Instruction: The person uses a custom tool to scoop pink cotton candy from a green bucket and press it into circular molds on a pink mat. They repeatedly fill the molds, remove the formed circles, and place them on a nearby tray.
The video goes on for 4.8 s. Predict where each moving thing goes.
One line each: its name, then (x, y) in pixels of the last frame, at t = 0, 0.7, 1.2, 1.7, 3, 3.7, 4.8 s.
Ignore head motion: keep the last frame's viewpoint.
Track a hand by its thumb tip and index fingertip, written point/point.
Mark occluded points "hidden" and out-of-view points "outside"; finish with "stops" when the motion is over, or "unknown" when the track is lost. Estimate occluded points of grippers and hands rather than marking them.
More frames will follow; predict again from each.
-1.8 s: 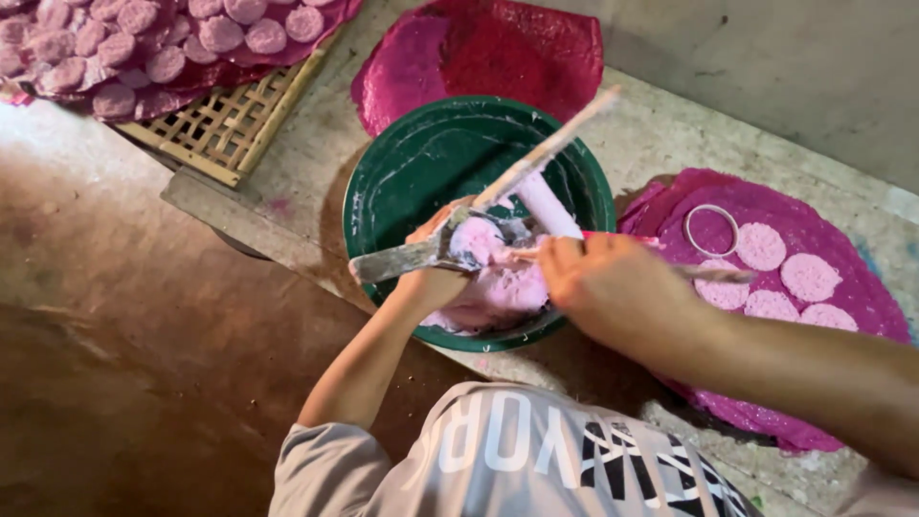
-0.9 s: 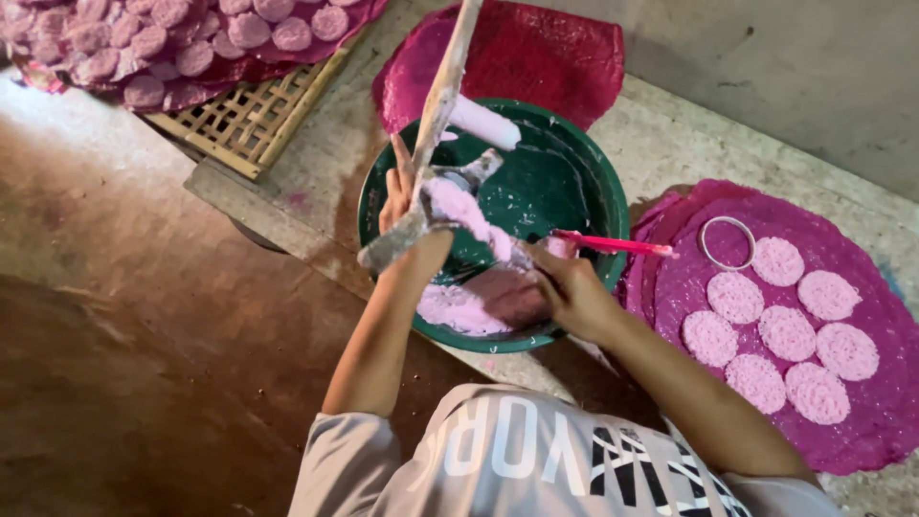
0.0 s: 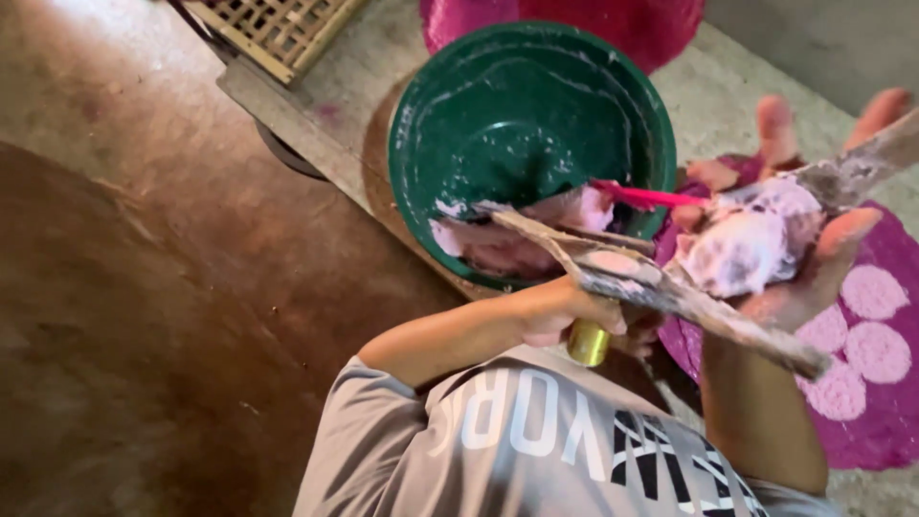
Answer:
wooden dough press with brass barrel: (675, 273) (761, 396) (902, 436) outside (817, 319) (813, 301) (809, 313)
round magenta mat with dough discs: (840, 345) (840, 345) (823, 308) (817, 313) (841, 329) stops
stack of round magenta mats: (811, 337) (811, 337) (809, 308) (791, 315) (830, 335) stops
left hand: (613, 324)/(642, 291) (735, 458)/(799, 419) (739, 216)/(741, 177) (665, 296)/(649, 269) (750, 210)/(776, 203) (763, 194)/(791, 199) (720, 213)/(756, 215)
right hand: (863, 239)/(812, 123) (803, 442)/(881, 379) outside/(820, 476) outside/(851, 434) (883, 355)/(813, 388) (861, 351)/(813, 383) (885, 383)/(808, 369)

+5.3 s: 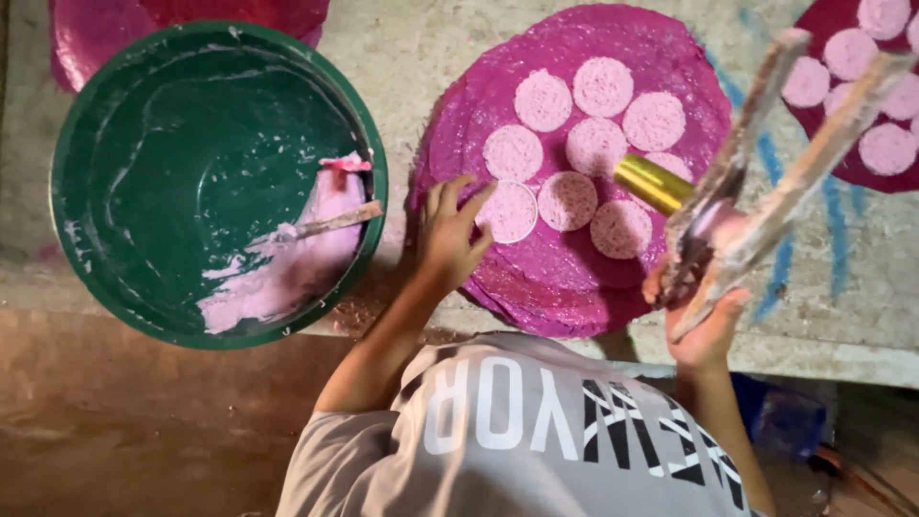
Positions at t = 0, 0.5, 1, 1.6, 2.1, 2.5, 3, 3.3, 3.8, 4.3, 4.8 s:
wooden dough press with brass barrel: (721, 223) (789, 248) (787, 256) (762, 223) (675, 205) (657, 202) (549, 176) (504, 164) (508, 145) (520, 149) (514, 139)
white ring mold: (505, 211) (569, 240) (566, 245) (566, 245) (499, 192) (498, 200) stops
round magenta mat with dough discs: (592, 155) (592, 155) (592, 155) (600, 136) (595, 145) stops
stack of round magenta mats: (574, 172) (574, 172) (574, 172) (589, 145) (581, 156) stops
left hand: (491, 230)/(492, 181) (552, 280)/(531, 188) (526, 265)/(475, 198) (444, 155)/(432, 124) (507, 227)/(462, 141) (509, 238)/(467, 155) (385, 83)/(446, 94) (358, 100)/(399, 105) (374, 76)/(410, 90) (390, 82)/(422, 96) (384, 71)/(430, 81)
right hand: (752, 299)/(679, 249) (810, 327)/(734, 274) (805, 333)/(726, 277) (792, 299)/(712, 250) (728, 273)/(652, 242) (709, 265)/(638, 243) (615, 167)/(610, 227) (564, 163)/(584, 218) (562, 150)/(581, 189) (572, 156)/(594, 203) (576, 144)/(592, 184)

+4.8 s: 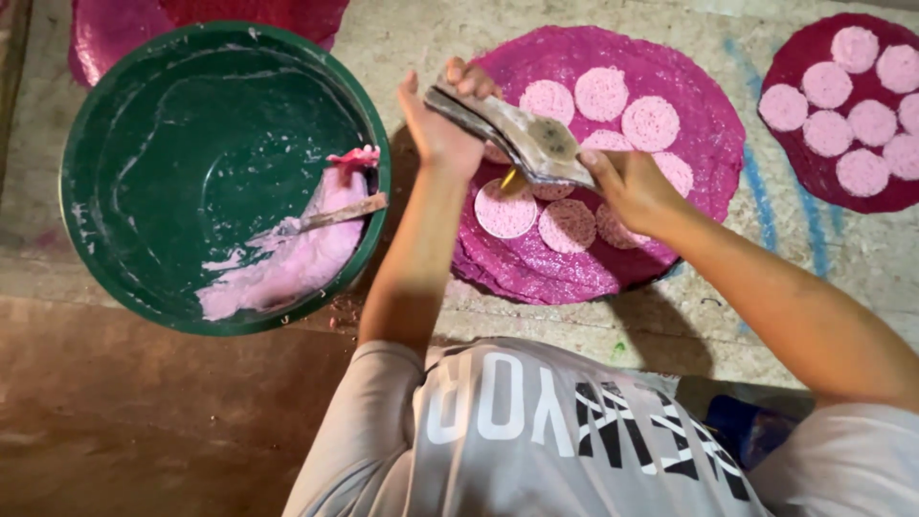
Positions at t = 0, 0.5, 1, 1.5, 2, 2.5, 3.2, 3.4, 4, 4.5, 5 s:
wooden dough press with brass barrel: (531, 146) (601, 139) (691, 192) (710, 211) (452, 42) (335, 66) (353, 80) stops
white ring mold: (505, 207) (505, 207) (521, 207) (516, 209) (424, 302) (386, 298) (395, 294) stops
round magenta mat with dough discs: (603, 155) (603, 155) (603, 155) (603, 155) (603, 155) (603, 155) (548, 169) (555, 178) (572, 160) (573, 177) (569, 183)
left hand: (415, 79)/(456, 89) (481, 217)/(481, 185) (506, 235)/(522, 200) (524, 244)/(500, 166) (433, 331)/(402, 268) (387, 332)/(370, 265) (430, 196)/(429, 170) (442, 186)/(430, 163) (455, 167)/(442, 169) (470, 178)/(458, 172) (472, 177)/(464, 173)
right hand: (589, 154)/(602, 194) (650, 182)/(618, 202) (710, 252)/(656, 253) (721, 264)/(666, 260) (460, 106)/(486, 83) (335, 104)/(357, 93) (687, 143)/(695, 135) (669, 149)/(678, 143) (700, 154)/(714, 137) (724, 148)/(724, 142) (726, 152)/(726, 145)

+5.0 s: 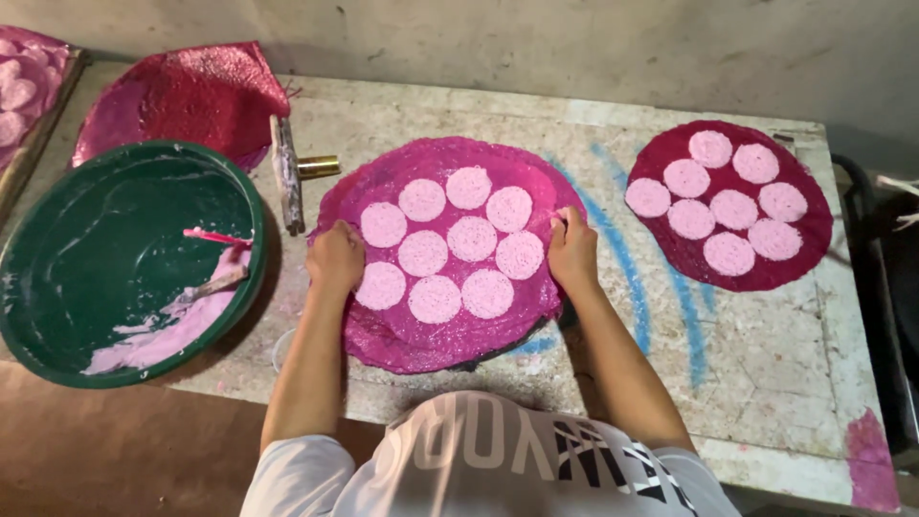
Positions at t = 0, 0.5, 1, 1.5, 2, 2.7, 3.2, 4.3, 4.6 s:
wooden dough press with brass barrel: (290, 172) (290, 172) (290, 172) (290, 172) (290, 172) (287, 162) (285, 171) (299, 274) (186, 427)
white ring mold: (292, 353) (292, 353) (292, 353) (292, 353) (301, 347) (320, 334) (326, 350) (335, 301) (338, 287)
round magenta mat with dough discs: (448, 247) (468, 249) (675, 261) (695, 279) stops
left hand: (355, 238)/(350, 235) (387, 206)/(384, 193) (608, 180)/(613, 166) (519, 206)/(519, 179) (278, 312)/(264, 280) (277, 364)/(282, 355) (284, 365)/(293, 363) (239, 331)/(232, 265) (201, 450)/(242, 395)
right hand: (555, 218)/(557, 213) (583, 204)/(585, 203) (837, 262)/(837, 261) (753, 365)/(769, 357) (414, 214)/(413, 198) (304, 194)/(304, 200) (272, 225)/(283, 230) (409, 287)/(394, 294) (218, 429)/(218, 369)

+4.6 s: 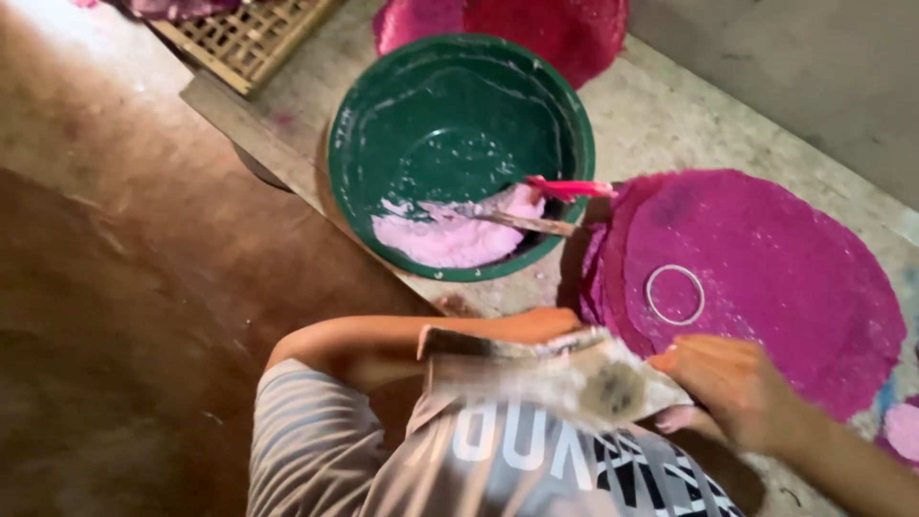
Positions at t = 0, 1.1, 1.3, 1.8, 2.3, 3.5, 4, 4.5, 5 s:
wooden dough press with brass barrel: (574, 376) (499, 213) (437, 163) (356, 129) (366, 138) (361, 158) (372, 162) (351, 101) (441, 139)
wooden-handled spatula: (524, 223) (524, 223) (524, 223) (498, 192) (487, 196) (523, 177) (488, 229) (520, 196) (496, 134)
left hand: (572, 402)/(619, 367) (458, 262)/(483, 256) (437, 210)/(444, 196) (387, 142)/(362, 112) (398, 152)/(369, 114) (391, 170)/(364, 134) (404, 174)/(382, 142) (384, 123)/(367, 94) (453, 182)/(449, 127)
right hand: (652, 415)/(650, 347) (628, 166)/(615, 130) (636, 184)/(616, 151) (554, 188)/(552, 170) (509, 216)/(518, 190) (554, 192)/(553, 185) (519, 264)/(505, 234) (553, 226)/(538, 198) (543, 161)/(520, 144)

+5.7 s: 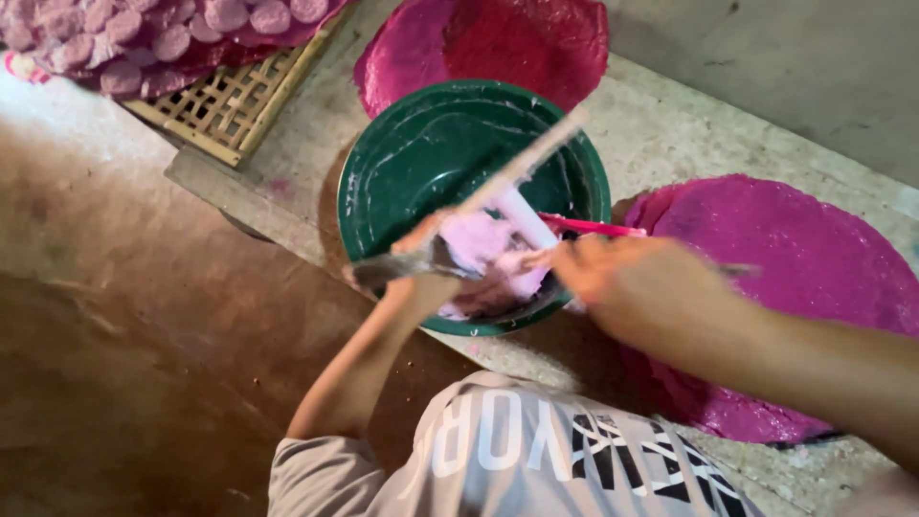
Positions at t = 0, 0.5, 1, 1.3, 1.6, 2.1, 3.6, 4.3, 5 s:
wooden dough press with brass barrel: (467, 237) (481, 242) (479, 233) (440, 209) (459, 216) (435, 185) (663, 311) (799, 356) (843, 302)
wooden-handled spatula: (617, 263) (591, 254) (597, 257) (582, 206) (578, 239) (508, 208) (570, 261) stops
left hand: (479, 248)/(471, 216) (489, 247)/(499, 232) (493, 254)/(484, 201) (442, 213)/(424, 164) (474, 229)/(460, 182) (428, 182)/(410, 153) (597, 337)/(601, 311) (770, 389)/(776, 374) (757, 192)/(784, 188)
right hand: (595, 278)/(574, 253) (540, 259)/(531, 236) (563, 262)/(556, 245) (691, 245)/(643, 207) (542, 245)/(529, 226) (543, 248)/(512, 207) (803, 290)/(805, 147) (908, 435)/(873, 339) outside/(846, 374)

